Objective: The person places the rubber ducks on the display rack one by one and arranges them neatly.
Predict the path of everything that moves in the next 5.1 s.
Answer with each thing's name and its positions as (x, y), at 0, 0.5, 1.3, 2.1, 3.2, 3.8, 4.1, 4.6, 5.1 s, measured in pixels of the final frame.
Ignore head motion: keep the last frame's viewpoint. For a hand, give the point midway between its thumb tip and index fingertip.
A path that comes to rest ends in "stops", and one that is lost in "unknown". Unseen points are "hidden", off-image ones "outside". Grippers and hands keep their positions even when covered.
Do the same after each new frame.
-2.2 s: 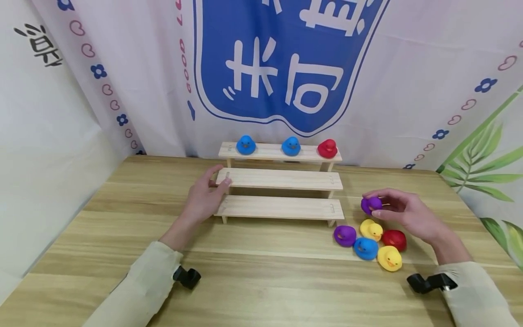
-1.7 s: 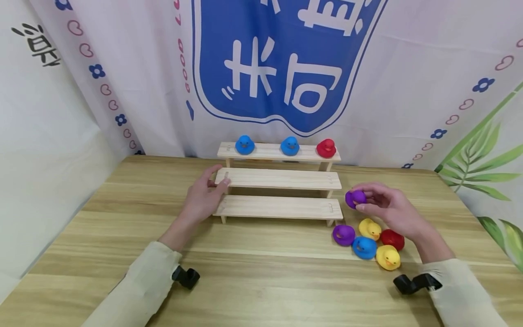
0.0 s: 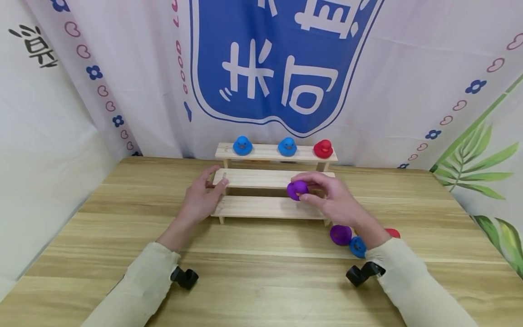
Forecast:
purple rubber duck: (297, 190) (281, 183) (257, 177) (243, 176) stops
right hand: (289, 189) (273, 181) (248, 176) (237, 173) (296, 187) (335, 199) (346, 210) (356, 221) (358, 227)

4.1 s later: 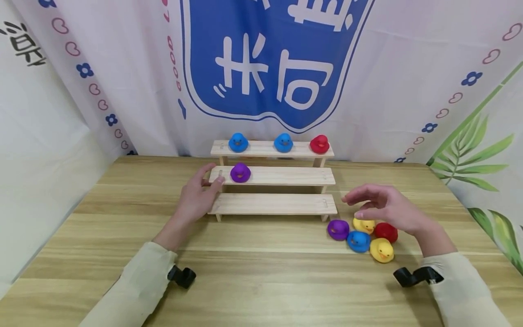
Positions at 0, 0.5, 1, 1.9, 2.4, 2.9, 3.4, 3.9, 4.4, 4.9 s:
yellow rubber duck: (364, 224) (364, 224) (362, 224) (355, 206) (348, 192) (336, 184) (313, 176) (292, 176) (285, 173) (285, 173)
right hand: (343, 205) (353, 216) (355, 222) (347, 205) (341, 191) (329, 181) (305, 173) (285, 175) (277, 171) (287, 174)

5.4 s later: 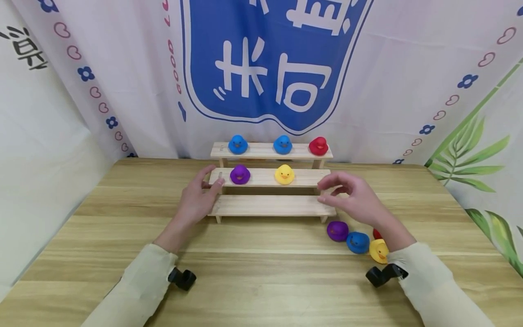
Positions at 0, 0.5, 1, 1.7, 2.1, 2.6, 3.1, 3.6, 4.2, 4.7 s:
purple rubber duck: (337, 231) (337, 231) (336, 231) (337, 231) (338, 229) (340, 220) (330, 203) (324, 184) (320, 178) (319, 175)
right hand: (311, 191) (326, 214) (330, 223) (326, 228) (329, 227) (332, 216) (323, 200) (316, 181) (311, 175) (313, 173)

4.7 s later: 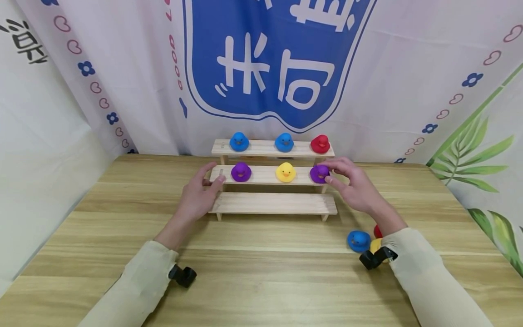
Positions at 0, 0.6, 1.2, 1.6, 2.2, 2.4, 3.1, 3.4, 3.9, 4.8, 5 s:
red rubber duck: (378, 232) (378, 232) (378, 232) (378, 232) (378, 232) (378, 232) (387, 232) (385, 227) (372, 209) (332, 203) (324, 203)
right hand: (314, 172) (321, 170) (350, 182) (357, 192) (371, 210) (373, 218) (373, 231) (373, 223) (361, 207) (322, 200) (314, 200)

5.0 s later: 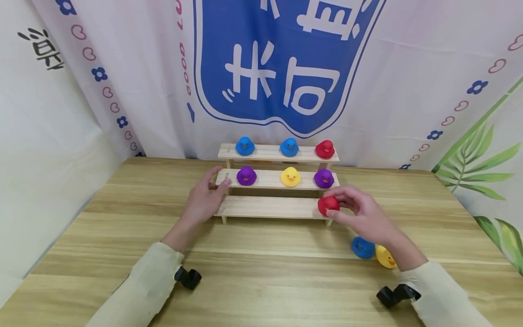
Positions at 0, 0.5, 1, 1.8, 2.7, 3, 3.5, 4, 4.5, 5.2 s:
red rubber duck: (328, 206) (308, 207) (287, 206) (254, 208) (246, 205) stops
right hand: (318, 204) (297, 206) (276, 205) (244, 207) (237, 202) (244, 203) (268, 210) (302, 216) (333, 224) (351, 243)

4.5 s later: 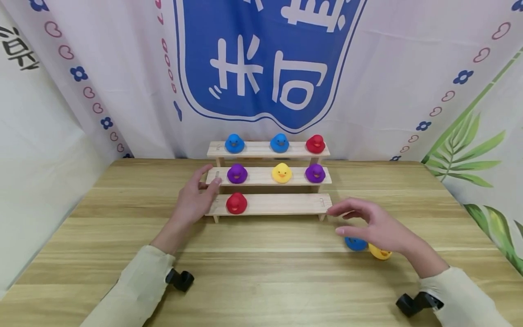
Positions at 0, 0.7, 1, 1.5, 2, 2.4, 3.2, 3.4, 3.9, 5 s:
blue rubber duck: (355, 243) (356, 239) (355, 240) (351, 231) (335, 220) (328, 215) (304, 212) (299, 211) (286, 207) (281, 203)
right hand: (325, 220) (344, 238) (342, 238) (340, 227) (325, 216) (318, 213) (293, 210) (288, 210) (276, 205) (283, 204)

